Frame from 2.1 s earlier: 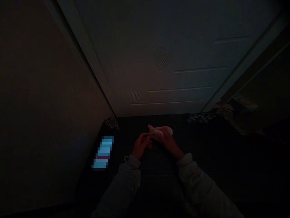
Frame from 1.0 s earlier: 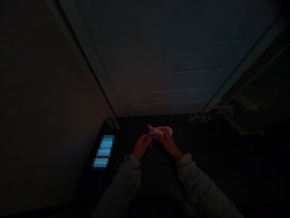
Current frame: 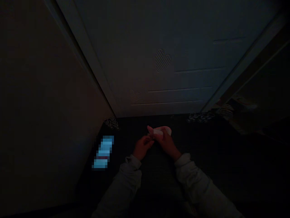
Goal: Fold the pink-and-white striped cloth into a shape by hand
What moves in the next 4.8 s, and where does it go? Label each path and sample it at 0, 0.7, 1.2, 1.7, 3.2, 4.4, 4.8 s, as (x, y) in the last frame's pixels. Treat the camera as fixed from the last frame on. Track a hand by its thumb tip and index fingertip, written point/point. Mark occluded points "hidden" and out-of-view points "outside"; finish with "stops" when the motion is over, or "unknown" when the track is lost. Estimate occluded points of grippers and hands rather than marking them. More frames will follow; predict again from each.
right hand: (156, 135)/(157, 131) (154, 137)/(156, 132) (160, 132)/(156, 132) (155, 136)/(155, 132) (161, 132)/(158, 132) (156, 136)/(156, 132) (156, 136)/(156, 132)

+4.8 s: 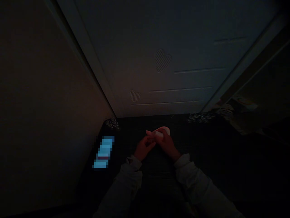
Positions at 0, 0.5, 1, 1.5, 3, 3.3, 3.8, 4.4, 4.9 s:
left hand: (155, 143)/(154, 139) (155, 143)/(154, 141) (157, 145)/(155, 142) (156, 143)/(154, 142) (151, 139)/(151, 141) stops

